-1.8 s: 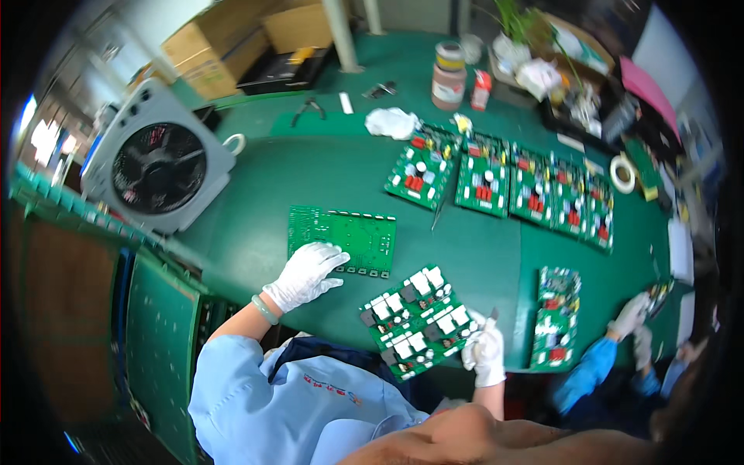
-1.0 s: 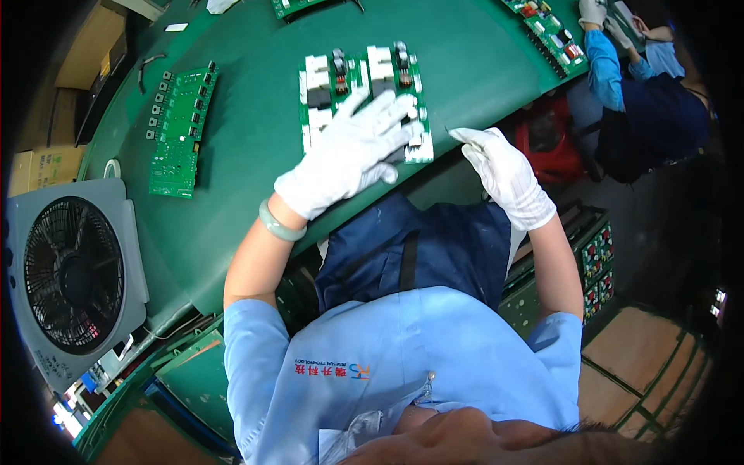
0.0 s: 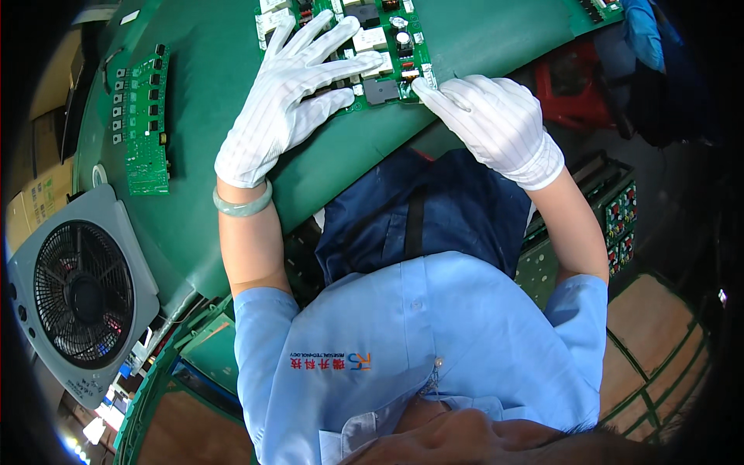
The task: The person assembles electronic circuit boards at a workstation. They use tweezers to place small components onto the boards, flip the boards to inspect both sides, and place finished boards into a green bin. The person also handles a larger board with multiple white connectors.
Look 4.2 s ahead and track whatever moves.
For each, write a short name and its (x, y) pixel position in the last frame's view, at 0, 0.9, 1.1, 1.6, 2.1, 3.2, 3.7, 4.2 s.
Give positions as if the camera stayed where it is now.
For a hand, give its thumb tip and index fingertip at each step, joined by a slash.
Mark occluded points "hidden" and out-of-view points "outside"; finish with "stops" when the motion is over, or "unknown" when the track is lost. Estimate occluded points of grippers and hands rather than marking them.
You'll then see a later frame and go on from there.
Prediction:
metal tweezers: (418, 100) (417, 103) (418, 103) (415, 103) (412, 103) (416, 108) (408, 111) (405, 108)
right hand: (454, 112)/(428, 85) (451, 114)/(426, 88) (457, 112)/(428, 87) (449, 113)/(427, 92) (454, 116)/(424, 87) (452, 114)/(428, 91) (444, 115)/(419, 92) (439, 115)/(418, 92)

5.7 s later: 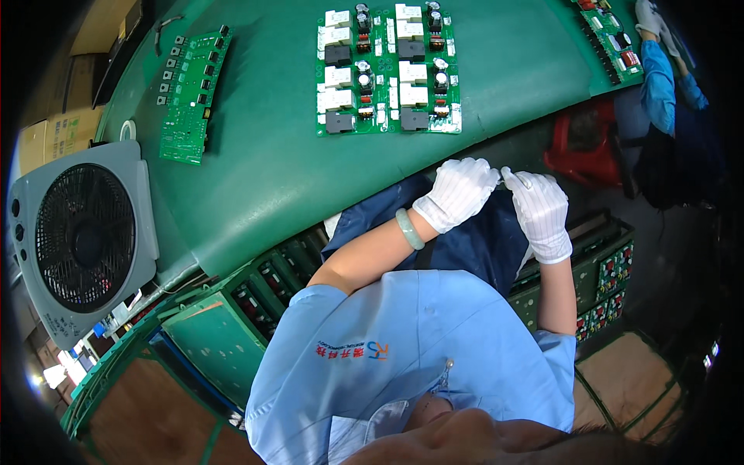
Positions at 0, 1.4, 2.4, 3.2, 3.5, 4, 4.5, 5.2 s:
metal tweezers: (502, 180) (520, 178) (516, 166) (523, 164) (452, 143) (444, 134) (441, 155) (487, 136)
left hand: (491, 185)/(495, 179) (501, 165)/(507, 141) (455, 132)/(501, 160) (468, 226)/(476, 211) (324, 107)/(326, 80) (343, 124)/(343, 109) (334, 116)/(337, 104) (270, 80)/(283, 74)
right hand: (519, 191)/(510, 168) (526, 185)/(528, 180) (524, 177)/(523, 164) (531, 172)/(531, 165) (476, 158)/(462, 131) (473, 149)/(454, 123) (468, 159)/(452, 142) (487, 148)/(484, 124)

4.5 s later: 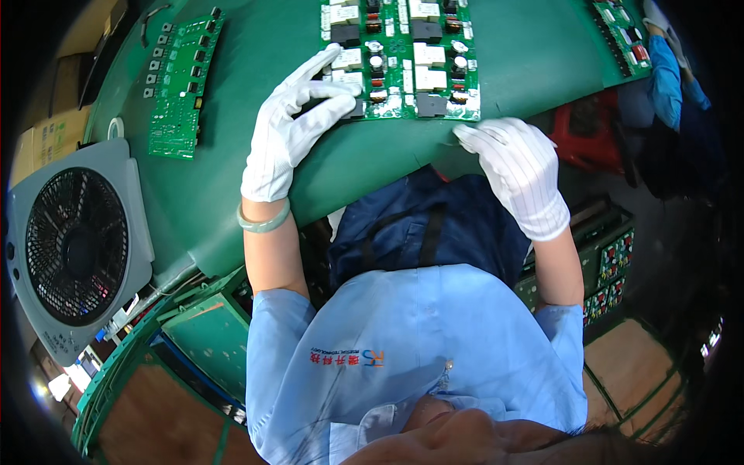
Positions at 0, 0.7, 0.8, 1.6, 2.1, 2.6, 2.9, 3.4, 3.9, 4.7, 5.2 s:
metal tweezers: (458, 143) (505, 124) (458, 140) (386, 122) (388, 123) (386, 122) (384, 123) (385, 126) (383, 128) (496, 180) (536, 182)
left hand: (341, 101)/(344, 87) (270, 62)/(282, 57) (297, 73)/(301, 60) (347, 109)/(346, 96) (343, 108)/(345, 96) (342, 107)/(343, 98) (339, 106)/(341, 98) (339, 106)/(340, 96) (340, 107)/(342, 95) (463, 201)/(479, 174) (483, 170)/(485, 166)
right hand: (485, 148)/(470, 129) (505, 136)/(502, 112) (475, 147)/(460, 116) (416, 138)/(396, 107) (419, 139)/(401, 111) (413, 138)/(400, 115) (406, 131)/(408, 131) (405, 135)/(407, 123) (414, 139)/(399, 118) (517, 198)/(508, 175) (549, 193)/(551, 182)

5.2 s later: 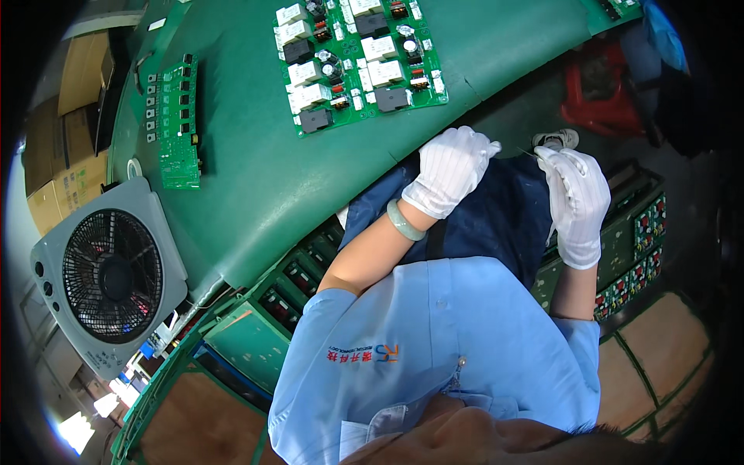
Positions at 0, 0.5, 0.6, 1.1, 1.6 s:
metal tweezers: (534, 156) (507, 157) (500, 154) (372, 133) (351, 124)
left hand: (482, 151)/(483, 146) (469, 159)/(492, 131) (480, 139)/(507, 109) (286, 106)/(286, 79) (323, 126)/(319, 106)
right hand: (551, 166)/(549, 153) (526, 164)/(528, 151) (517, 161)/(520, 150) (394, 145)/(380, 122) (376, 135)/(368, 118)

